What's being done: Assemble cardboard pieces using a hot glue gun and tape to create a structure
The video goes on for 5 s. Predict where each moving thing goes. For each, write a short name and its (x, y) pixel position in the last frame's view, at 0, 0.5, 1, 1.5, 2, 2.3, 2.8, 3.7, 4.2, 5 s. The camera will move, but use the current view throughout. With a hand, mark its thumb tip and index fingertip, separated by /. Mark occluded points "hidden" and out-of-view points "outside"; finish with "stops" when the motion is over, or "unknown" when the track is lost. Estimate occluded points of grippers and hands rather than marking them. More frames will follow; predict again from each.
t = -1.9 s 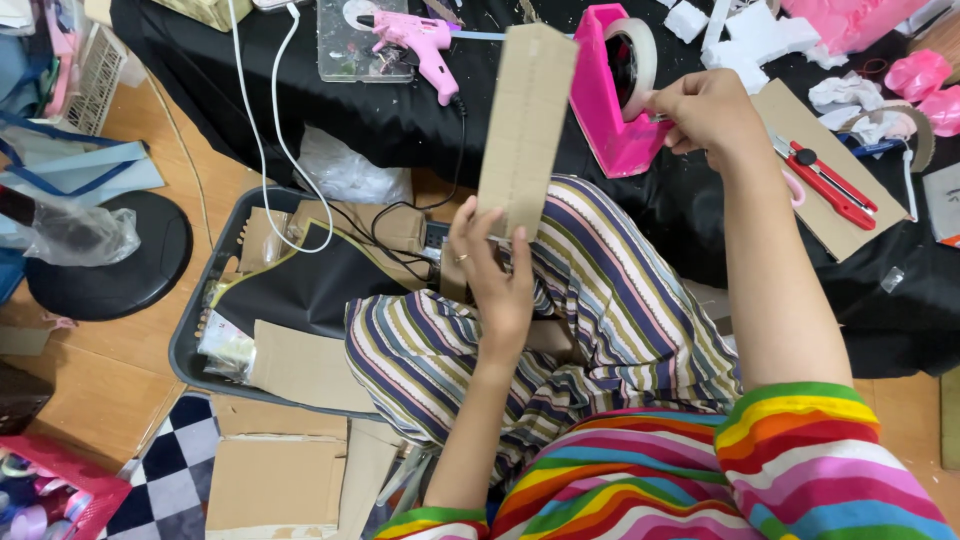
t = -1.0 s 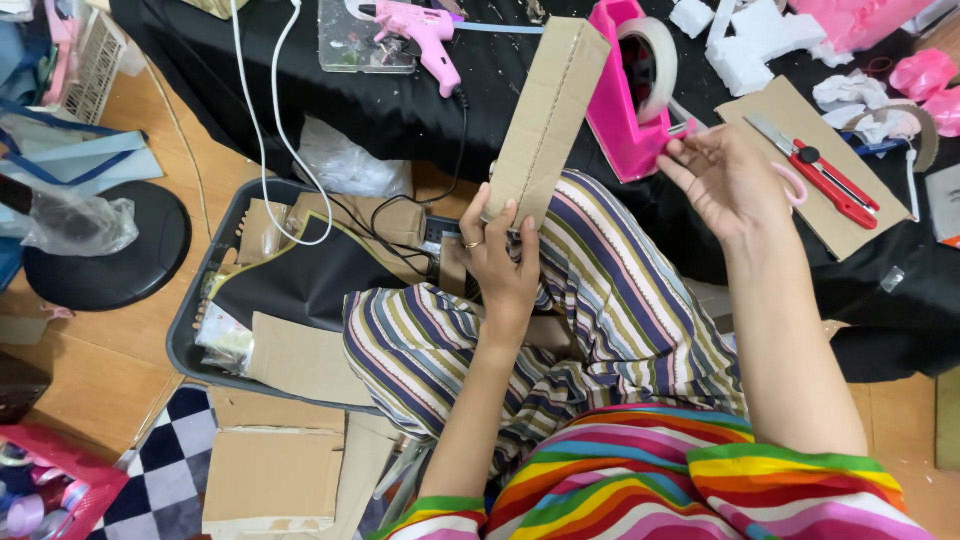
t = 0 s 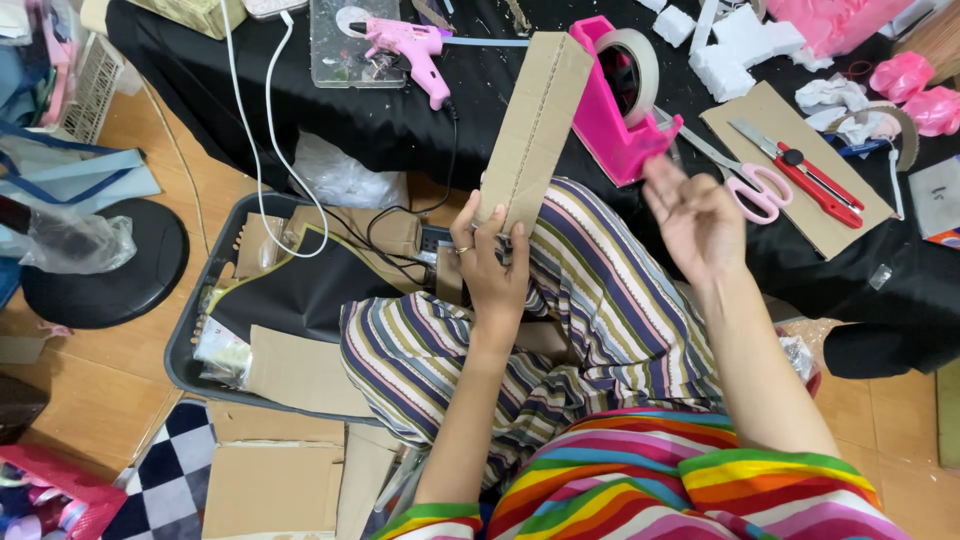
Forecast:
long cardboard box with foam core: (535, 135) (520, 136) (522, 131) (553, 144) (567, 147) (572, 149) (565, 145) (529, 155) (495, 141) (530, 148)
strip of clear tape: (674, 159) (668, 176) (684, 147) (619, 241) (539, 248) (533, 246) (539, 243) (514, 257) (495, 265) (523, 269)
left hand: (516, 226)/(504, 213) (486, 218)/(469, 199) (475, 224)/(474, 206) (508, 228)/(494, 197) (501, 225)/(506, 192) (506, 222)/(512, 194) (520, 225)/(505, 192) (488, 230)/(479, 205) (451, 238)/(445, 205) (490, 244)/(515, 214)
right hand: (693, 203)/(694, 208) (665, 205)/(673, 187) (669, 165)/(685, 163) (620, 244)/(630, 259) (555, 255)/(561, 254) (551, 249)/(559, 250) (563, 252)/(564, 250) (541, 263)/(526, 258) (539, 275)/(536, 246) (543, 273)/(556, 195)

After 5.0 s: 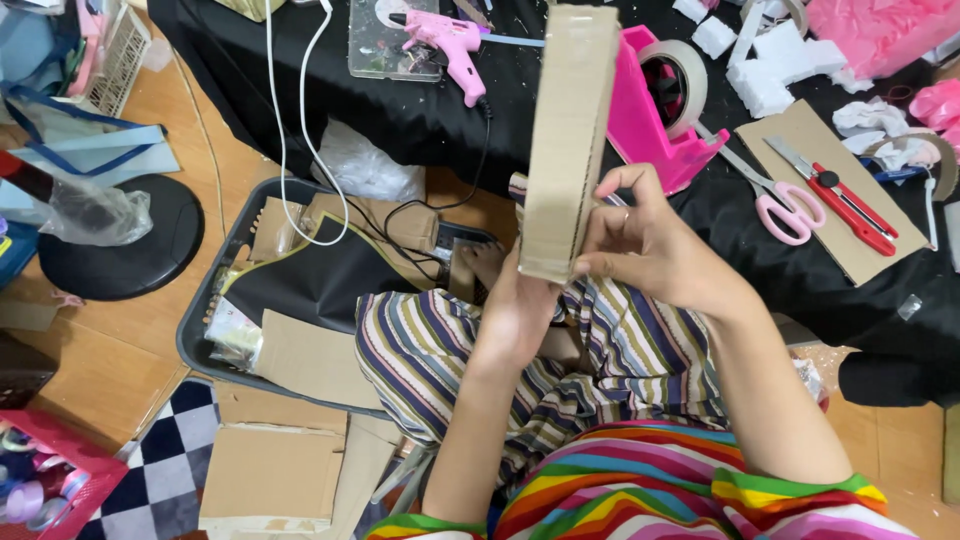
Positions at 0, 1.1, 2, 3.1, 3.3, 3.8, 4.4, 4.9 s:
long cardboard box with foam core: (570, 144) (555, 135) (533, 139) (555, 156) (556, 151) (580, 155) (608, 160) (608, 160)
strip of clear tape: hidden hidden (711, 128) (716, 175) (714, 172) (716, 164) (620, 252) (572, 257)
left hand: (519, 239)/(545, 211) (510, 232)/(501, 204) (492, 233)/(530, 208) (516, 236)/(526, 216) (540, 243)/(521, 210) (540, 241)/(526, 200) (552, 241)/(546, 198) (552, 240)/(548, 196)
right hand: (575, 272)/(594, 194) (711, 121)/(718, 107) (731, 139)/(733, 140) (719, 204)/(715, 207) (714, 202)/(713, 201) (715, 171)/(717, 175) (626, 259)/(638, 266) (592, 262)/(603, 260)

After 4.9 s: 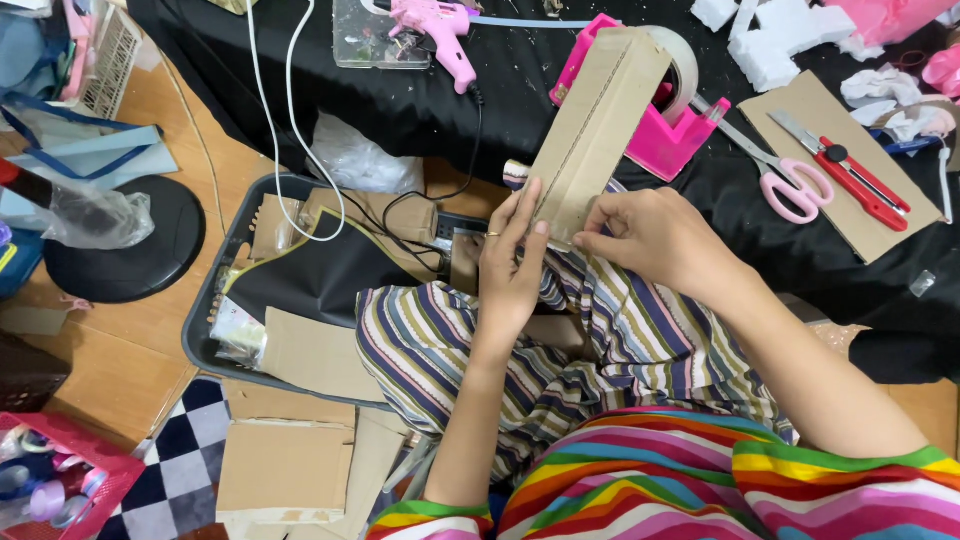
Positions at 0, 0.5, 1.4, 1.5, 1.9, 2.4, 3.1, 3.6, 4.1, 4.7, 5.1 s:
long cardboard box with foam core: (597, 138) (595, 138) (552, 130) (555, 130) (565, 122) (567, 146) (478, 291) (569, 288) (548, 272) (547, 310) (529, 271)
strip of clear tape: (564, 240) (562, 237) (537, 237) (534, 240) (520, 239) hidden hidden hidden hidden hidden hidden
left hand: (543, 224)/(537, 178) (570, 233)/(537, 179) (495, 219)/(513, 206) (494, 219)/(520, 212) (493, 208)/(536, 207) (491, 229)/(488, 188) (472, 250)/(390, 184) (597, 332)/(526, 196) (584, 299)/(535, 225) (574, 347)/(541, 262) (565, 323)/(554, 265)
right hand: (585, 245)/(596, 242) (587, 242)/(599, 242) (572, 248)/(579, 217) (561, 249)/(569, 215) (542, 247)/(567, 211) (635, 204)/(640, 175) (641, 243)/(615, 217) (591, 337)/(590, 236) (609, 294)/(612, 252) (618, 298)/(615, 293) (646, 304)/(640, 305)

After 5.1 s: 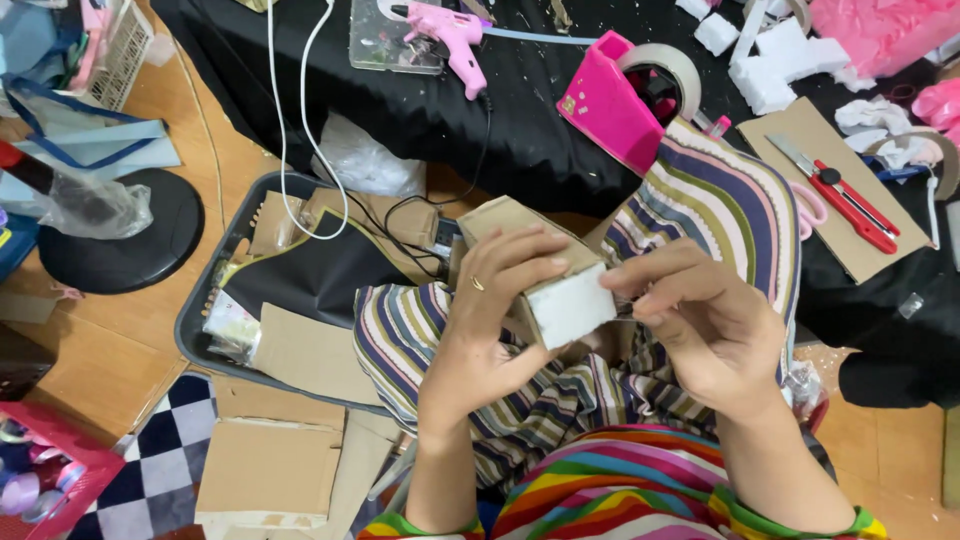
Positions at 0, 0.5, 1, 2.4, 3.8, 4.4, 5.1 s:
long cardboard box with foam core: (537, 273) (536, 278) (495, 275) (538, 277) (568, 324) (600, 353) (550, 296)
left hand: (570, 326)/(562, 268) (571, 329)/(558, 267) (528, 313)/(468, 245) (569, 302)/(535, 242) (581, 370)/(573, 253) (601, 416)/(588, 299) (595, 363)/(545, 286)
right hand: (650, 310)/(643, 310) (647, 302)/(644, 305) (611, 292)/(602, 295) (629, 264)/(689, 172) (586, 382)/(592, 268) (611, 416)/(611, 293) (579, 352)/(599, 238)

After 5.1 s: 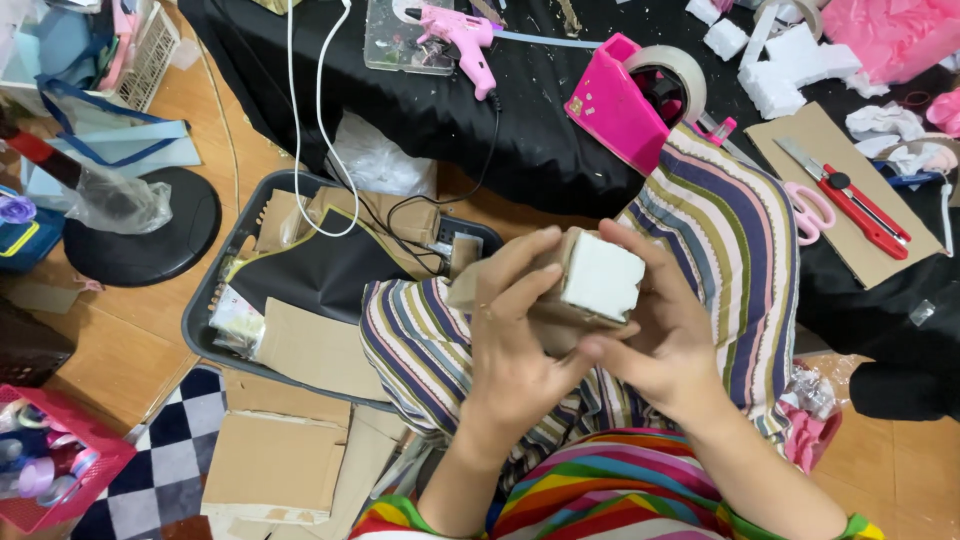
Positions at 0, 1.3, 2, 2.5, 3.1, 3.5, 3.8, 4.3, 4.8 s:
long cardboard box with foam core: (558, 285) (619, 338) (585, 273) (635, 278) (641, 255) (752, 222) (690, 242) (528, 168) (502, 171)
left hand: (600, 347)/(554, 271) (599, 380)/(610, 288) (625, 308)/(589, 259) (618, 357)/(601, 243) (634, 330)/(605, 241) (566, 275)/(521, 202) (600, 303)/(579, 277) (459, 236)/(460, 211) (443, 236)/(444, 213)
right hand: (585, 342)/(608, 232) (632, 387)/(639, 292) (628, 336)/(635, 213) (685, 299)/(677, 217) (643, 269)/(632, 220) (832, 240)/(836, 173) (778, 239)/(761, 178) (766, 64)/(756, 68) (707, 125)/(700, 139)

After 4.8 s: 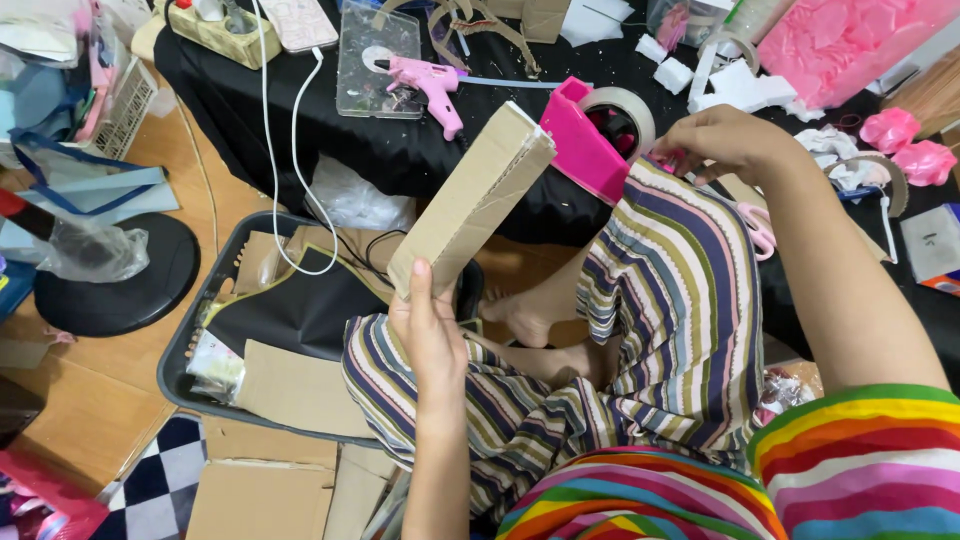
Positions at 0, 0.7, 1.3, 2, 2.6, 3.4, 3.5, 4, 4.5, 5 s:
long cardboard box with foam core: (471, 201) (489, 201) (538, 213) (538, 213) (538, 220) (527, 199) (522, 197) (538, 207) (543, 206) (586, 201)
strip of clear tape: hidden (690, 168) (680, 171) (728, 125) (564, 241) (542, 257) (543, 256) (556, 248) (531, 245) hidden
left hand: (418, 266)/(418, 243) (434, 266)/(434, 245) (477, 264)/(474, 245) (491, 273)/(498, 265) (530, 297)/(508, 286) (458, 290)/(460, 264) (457, 284)/(451, 253) (532, 317)/(511, 305) (485, 297)/(482, 279) (470, 258)/(508, 256)
right hand: (659, 148)/(655, 161) (715, 189)/(745, 189) (685, 180)/(688, 177) (741, 111)/(740, 120) (579, 250)/(586, 245) (558, 266)/(584, 250) (559, 266)/(587, 250) (565, 244)/(580, 234) (541, 254)/(568, 242) (547, 264)/(569, 217)

